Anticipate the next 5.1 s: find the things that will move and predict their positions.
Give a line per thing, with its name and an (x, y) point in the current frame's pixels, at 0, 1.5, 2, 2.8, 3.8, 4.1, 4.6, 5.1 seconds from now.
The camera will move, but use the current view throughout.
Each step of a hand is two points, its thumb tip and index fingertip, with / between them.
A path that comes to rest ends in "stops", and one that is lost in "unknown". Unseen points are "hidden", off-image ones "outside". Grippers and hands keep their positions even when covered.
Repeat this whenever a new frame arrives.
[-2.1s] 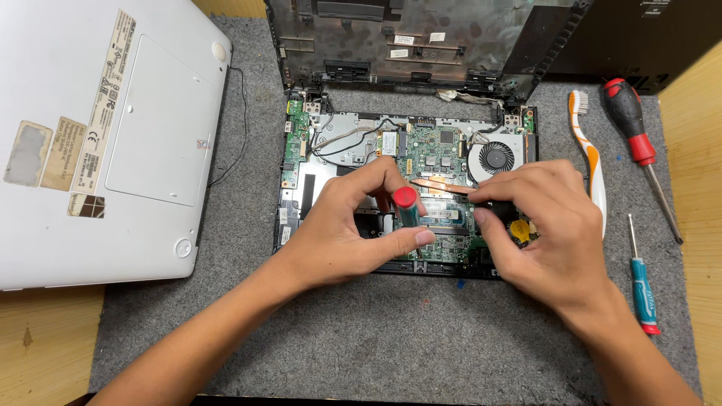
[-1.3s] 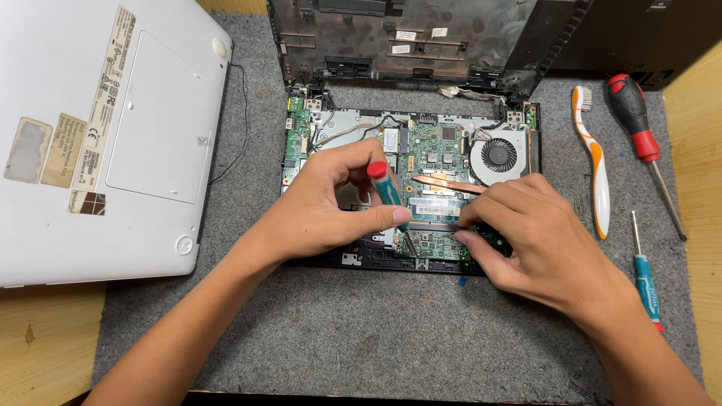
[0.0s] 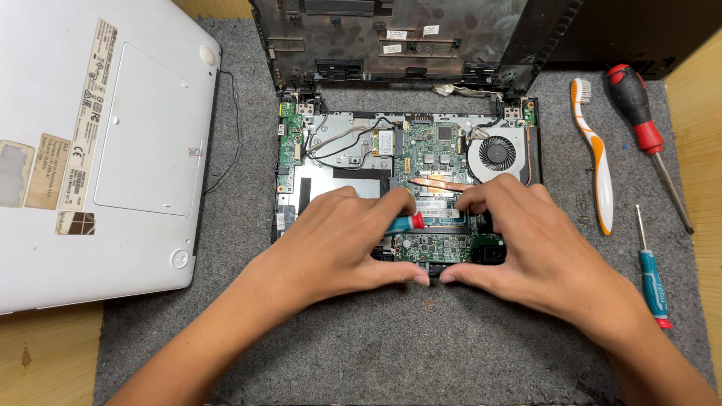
teal precision screwdriver with red cap: (400, 223) (388, 195) (348, 218) (452, 219) (449, 224) (449, 225) (450, 222) (445, 252)
left hand: (426, 283)/(400, 213) (404, 195)/(394, 194) (371, 189)/(406, 154) (442, 242)/(464, 217) (437, 245)/(455, 223) (435, 243)/(456, 224) (433, 243)/(452, 210) (452, 271)/(437, 241)
right hand: (446, 281)/(464, 215) (461, 202)/(476, 208) (440, 264)/(451, 234) (435, 248)/(425, 231) (436, 248)/(426, 234) (437, 248)/(426, 233) (437, 249)/(428, 236) (437, 262)/(433, 245)

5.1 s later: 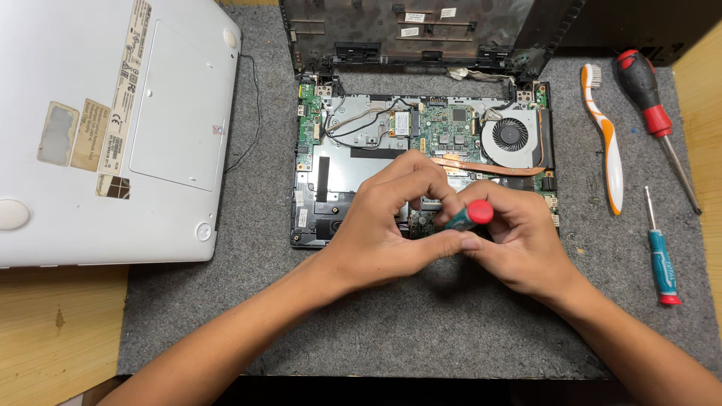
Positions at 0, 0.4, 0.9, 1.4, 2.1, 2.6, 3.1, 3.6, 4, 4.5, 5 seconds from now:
teal precision screwdriver with red cap: (463, 220) (438, 215) (448, 205) (453, 205) (553, 153) (547, 158) (538, 161) (497, 194) (511, 182) (501, 189) (468, 204)
tiny screw: hidden hidden hidden hidden (467, 196) (459, 202) (365, 230) (276, 258) (209, 278) hidden hidden
left hand: (472, 233)/(457, 207) (465, 237)/(423, 211) (455, 230)/(464, 197) (465, 227)/(440, 208) (455, 212)/(463, 192) (460, 216)/(452, 208) (411, 199)/(406, 191) (194, 294)/(195, 298) (215, 293)/(202, 265) (426, 244)/(440, 201) (448, 214)/(478, 190)
right hand: (454, 232)/(448, 218) (451, 237)/(444, 213) (447, 228)/(433, 194) (443, 241)/(433, 215) (513, 179)/(517, 157) (508, 182)/(514, 163) (531, 172)/(529, 157) (485, 204)/(484, 189) (500, 188)/(499, 176) (463, 211)/(486, 187) (443, 221)/(446, 214)

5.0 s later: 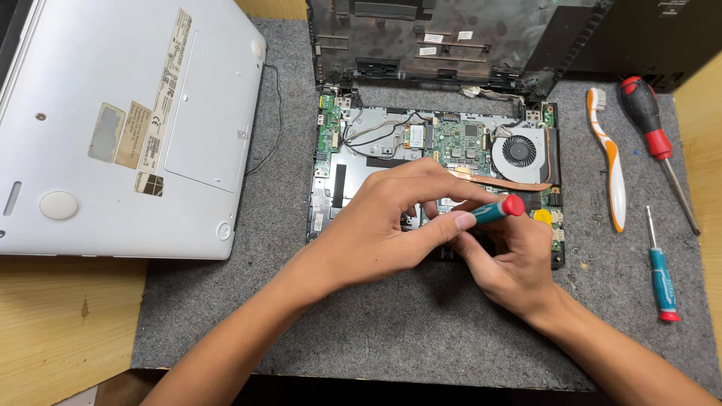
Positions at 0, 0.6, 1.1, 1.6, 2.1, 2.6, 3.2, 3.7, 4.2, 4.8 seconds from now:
teal precision screwdriver with red cap: (485, 213) (483, 223) (470, 214) (468, 223) (440, 215) (450, 198) (451, 213) (449, 209) (496, 176) (542, 156)
tiny screw: hidden hidden hidden hidden hidden hidden hidden hidden (431, 230) (457, 204)
left hand: (470, 220)/(498, 199) (466, 232)/(501, 210) (470, 229)/(509, 182) (492, 236)/(495, 208) (482, 230)/(456, 212) (467, 224)/(465, 189) (473, 226)/(467, 202) (470, 224)/(471, 182) (428, 184)/(451, 180) (451, 205)/(446, 206)
right hand: (458, 229)/(461, 222) (456, 233)/(447, 221) (454, 232)/(456, 226) (456, 235)/(445, 225) (437, 228)/(432, 221) (448, 220)/(438, 218) (444, 230)/(428, 210) (441, 231)/(433, 223) (475, 202)/(472, 181) (515, 173)/(518, 154)

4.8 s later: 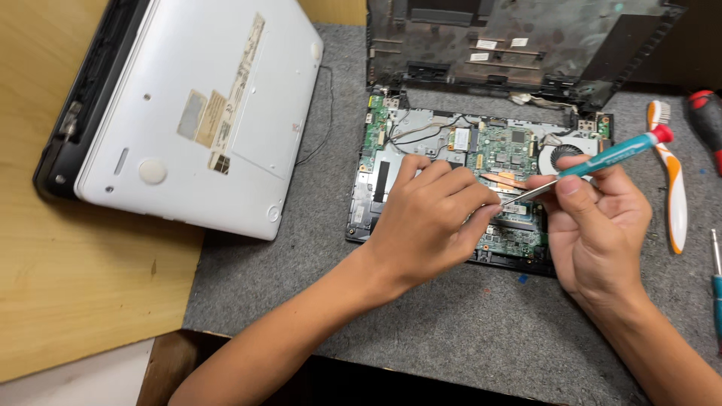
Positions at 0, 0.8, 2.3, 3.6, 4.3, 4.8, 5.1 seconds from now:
teal precision screwdriver with red cap: (592, 165) (573, 166) (583, 160) (574, 212) (572, 218) (582, 220) (584, 222)
left hand: (493, 205)/(488, 206) (283, 260)/(283, 243) (282, 257)/(285, 239) (562, 209)/(569, 210) (557, 208)/(567, 210) (554, 209)/(565, 211) (554, 210)/(555, 213)
right hand: (561, 180)/(566, 162) (539, 182)/(550, 174) (551, 181)/(557, 173) (549, 234)/(566, 210) (545, 237)/(566, 216) (547, 237)/(571, 216) (547, 238)/(578, 218)

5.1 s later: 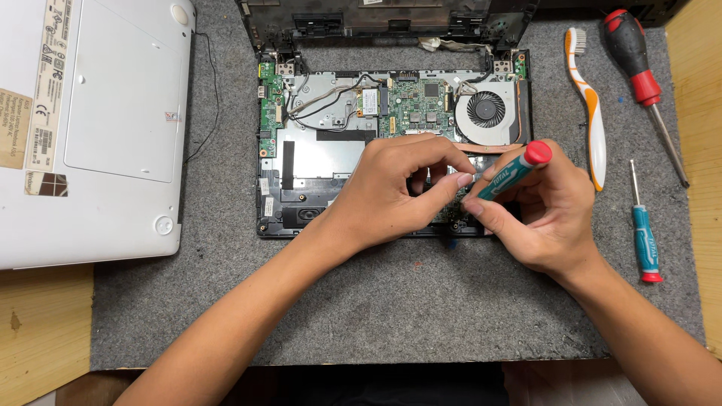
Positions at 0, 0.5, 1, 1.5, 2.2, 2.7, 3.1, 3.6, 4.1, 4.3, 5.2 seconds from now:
teal precision screwdriver with red cap: (504, 179) (505, 186) (515, 184) (495, 194) (501, 195) (495, 193) (487, 191) (492, 186) (481, 183) (500, 176) (524, 151)
left hand: (466, 175)/(467, 178) (463, 173)/(465, 178) (462, 175)/(460, 180) (462, 184)/(491, 157) (524, 206)/(482, 185) (514, 209)/(530, 183) (506, 206)/(549, 177) (511, 198)/(529, 182) (515, 213)/(478, 174) (486, 201)/(525, 158) (469, 181)/(502, 131)
right hand: (469, 202)/(497, 176) (465, 207)/(495, 184) (473, 204)/(500, 181) (465, 211)/(492, 191) (491, 219)/(490, 207) (481, 222)/(474, 204) (487, 208)/(455, 205) (474, 226)/(459, 200) (467, 223)/(464, 206) (484, 209)/(460, 194) (493, 186)/(492, 165)

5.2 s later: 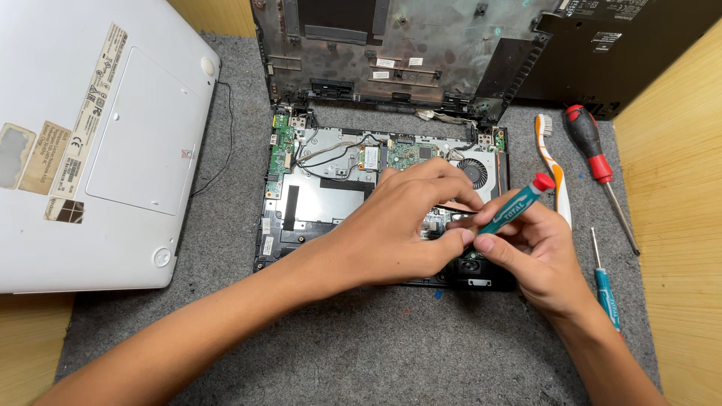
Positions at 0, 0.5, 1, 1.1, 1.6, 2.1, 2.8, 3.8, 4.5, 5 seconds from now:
teal precision screwdriver with red cap: (507, 214) (493, 226) (493, 230) (494, 230) (494, 231) (496, 233) (495, 231) (489, 243) (480, 234) (528, 214)
left hand: (463, 238)/(491, 198) (490, 239)/(513, 216) (490, 246)/(509, 225) (494, 247)/(512, 224) (490, 248)/(508, 227) (494, 250)/(512, 229) (491, 247)/(511, 226) (479, 256)/(509, 242) (495, 254)/(496, 234) (452, 223)/(473, 227)
right hand: (480, 243)/(479, 223) (461, 260)/(460, 250) (463, 262)/(468, 259) (463, 264)/(472, 263) (463, 265)/(462, 257) (465, 265)/(471, 263) (463, 264)/(468, 260) (472, 267)/(457, 261) (462, 272)/(450, 247) (495, 241)/(494, 218)

